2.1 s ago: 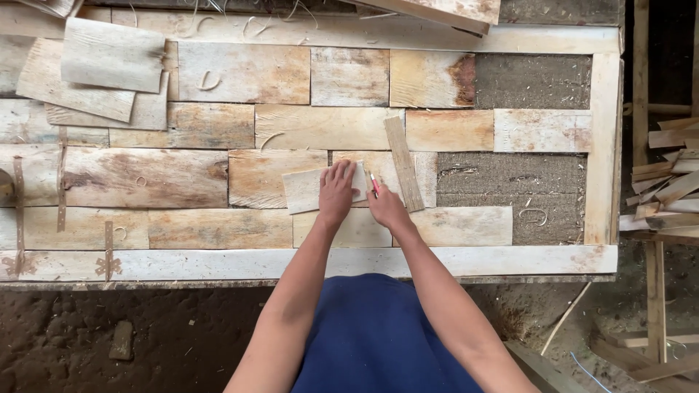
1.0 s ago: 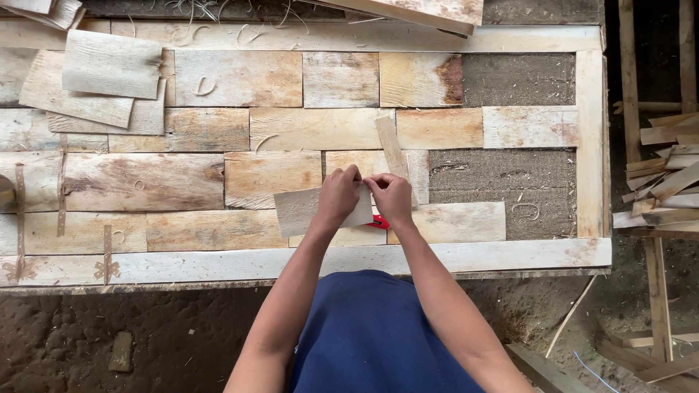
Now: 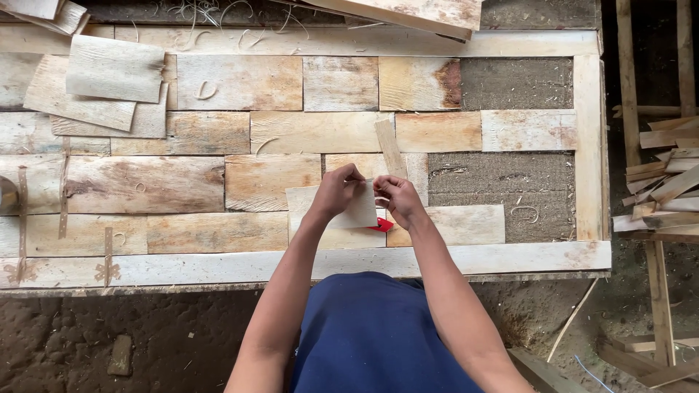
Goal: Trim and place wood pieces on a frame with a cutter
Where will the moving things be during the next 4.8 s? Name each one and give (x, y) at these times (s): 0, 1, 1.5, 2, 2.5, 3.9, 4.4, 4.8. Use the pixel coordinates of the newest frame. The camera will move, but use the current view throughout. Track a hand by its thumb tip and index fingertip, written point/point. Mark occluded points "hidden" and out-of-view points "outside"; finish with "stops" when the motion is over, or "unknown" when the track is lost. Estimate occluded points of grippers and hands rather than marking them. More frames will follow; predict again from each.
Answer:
pale rectangular veneer piece: (331, 207) (324, 209) (331, 214) (334, 214) (359, 223) (608, 203) (620, 217) (570, 221)
left hand: (361, 183)/(363, 180) (365, 187)/(364, 186) (368, 185)/(366, 185) (366, 184)/(371, 181) (367, 181)/(368, 182) (517, 215)/(517, 213) (513, 206)/(512, 207) (499, 198)/(506, 190)
right hand: (377, 176)/(373, 182) (368, 185)/(368, 183) (373, 183)/(372, 182) (373, 184)/(368, 181) (379, 211)/(378, 209) (638, 230)/(633, 228) (653, 239)/(649, 237) (608, 232)/(608, 223)

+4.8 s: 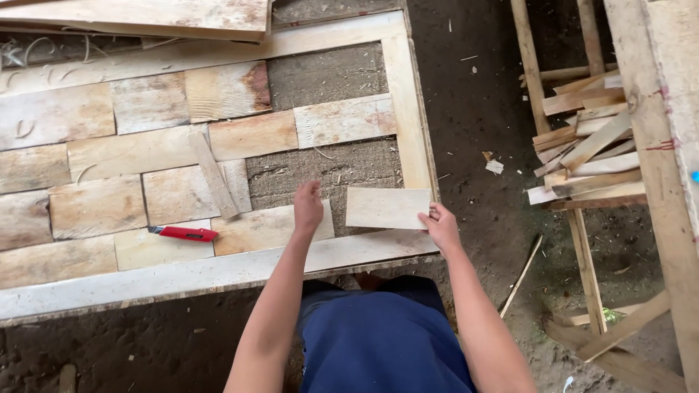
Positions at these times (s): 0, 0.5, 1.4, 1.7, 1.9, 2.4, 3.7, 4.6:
pale rectangular veneer piece: (388, 207) (369, 214) stops
left hand: (316, 193)/(320, 184) (343, 237)/(335, 206) (340, 240)/(333, 206) (340, 241)/(332, 206) (339, 241)/(332, 206) (339, 240)/(332, 206) (271, 264)/(270, 255) (167, 222)/(169, 241)
right hand: (418, 214)/(424, 205) (404, 212)/(408, 206) (409, 217)/(407, 210) (406, 215)/(405, 211) (405, 216)/(405, 211) (405, 211)/(407, 200) (337, 217)/(337, 214) (199, 198)/(218, 186)

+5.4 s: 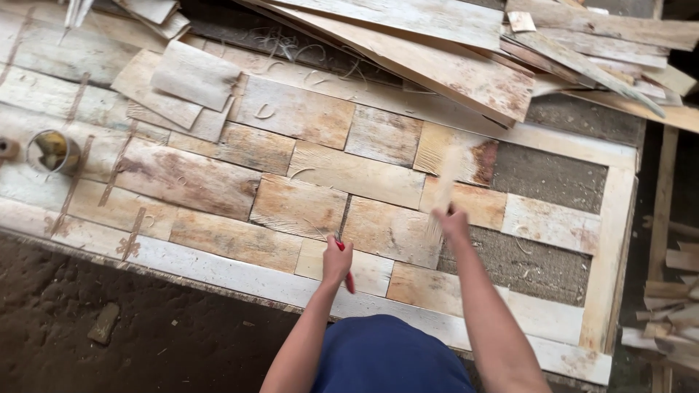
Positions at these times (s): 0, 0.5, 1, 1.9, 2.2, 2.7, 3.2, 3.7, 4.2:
red utility cutter: (345, 265) (347, 235) (345, 235) (315, 248) (313, 255) (331, 274) (221, 270) (121, 126) (119, 80)
narrow wooden straightedge strip: (446, 183) (488, 168) (488, 168) (488, 162) (485, 154) (343, 245) (218, 255) (115, 109) (117, 67)
left hand: (350, 244)/(343, 246) (351, 245)/(348, 227) (350, 244)/(346, 226) (315, 254)/(316, 257) (315, 260)/(313, 265) (336, 254)/(331, 242) (235, 240)/(227, 243) (135, 134)/(131, 131) (123, 88)/(123, 87)
right hand: (432, 209)/(443, 204) (441, 245)/(448, 240) (438, 247)/(444, 239) (454, 171)/(460, 184) (457, 176)/(459, 180) (361, 278)/(361, 278) (276, 183)/(279, 187) (215, 104)/(240, 106) (218, 86)/(232, 88)

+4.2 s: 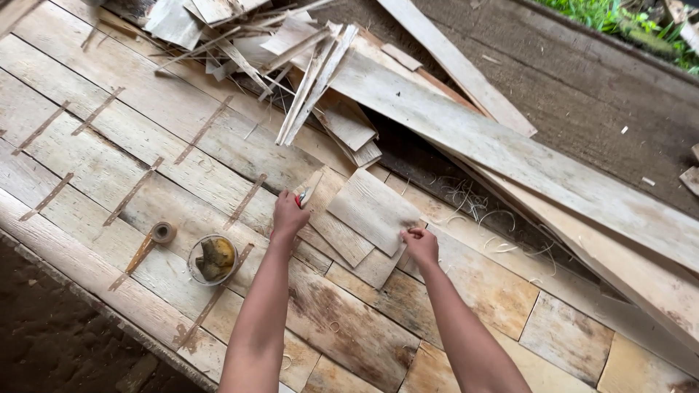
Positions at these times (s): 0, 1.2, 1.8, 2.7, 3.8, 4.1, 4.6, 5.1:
red utility cutter: (299, 201) (304, 305) outside outside outside outside outside outside
narrow wooden straightedge strip: (308, 194) (312, 319) outside outside outside stops
pale veneer sheet with dark knot: (374, 211) (408, 306) outside outside outside stops
stack of tan veneer sheets: (345, 235) (369, 327) outside outside stops
left hand: (302, 212)/(299, 207) (320, 312)/(320, 304) outside outside outside outside outside outside
right hand: (398, 234)/(406, 233) (426, 345)/(451, 329) outside outside outside outside outside outside

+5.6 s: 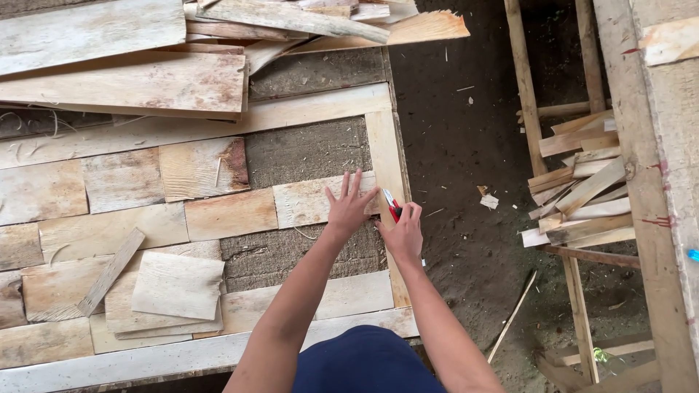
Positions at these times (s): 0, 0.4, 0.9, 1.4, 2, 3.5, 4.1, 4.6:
red utility cutter: (394, 209) (404, 215) (403, 217) (407, 218) (400, 253) (399, 284) stops
left hand: (369, 217)/(377, 189) (380, 211)/(370, 177) (374, 218)/(372, 171) (372, 217)/(373, 173) (343, 266)/(347, 260) (324, 297)/(327, 280) (321, 304)/(320, 280) (319, 316)/(318, 282)
right hand: (377, 226)/(398, 211) (381, 234)/(407, 217) (382, 236)/(408, 219) (385, 234)/(410, 218) (390, 261)/(392, 261) (390, 297)/(392, 291) stops

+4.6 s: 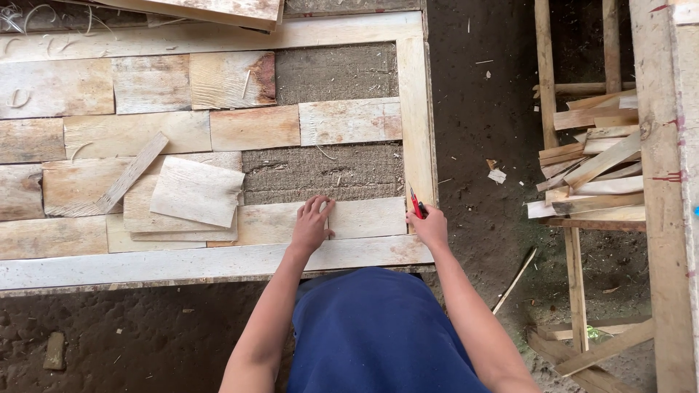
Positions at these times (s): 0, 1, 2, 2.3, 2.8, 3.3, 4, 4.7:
red utility cutter: (417, 206) (420, 211) (419, 204) (409, 215) (335, 161) (322, 148) (221, 202) (244, 208)
left hand: (333, 236)/(334, 204) (335, 238)/(337, 203) (332, 217)/(325, 202) (314, 225)/(311, 216) (258, 260)/(260, 251) (208, 270)/(210, 259) (200, 201)/(202, 199) (171, 202)/(161, 186)
right hand: (407, 218)/(407, 216) (408, 217)/(410, 215) (407, 211)/(407, 212) (392, 208)/(395, 211) (328, 165)/(332, 163) (317, 153)/(323, 156) (201, 209)/(210, 207) (229, 212)/(237, 209)

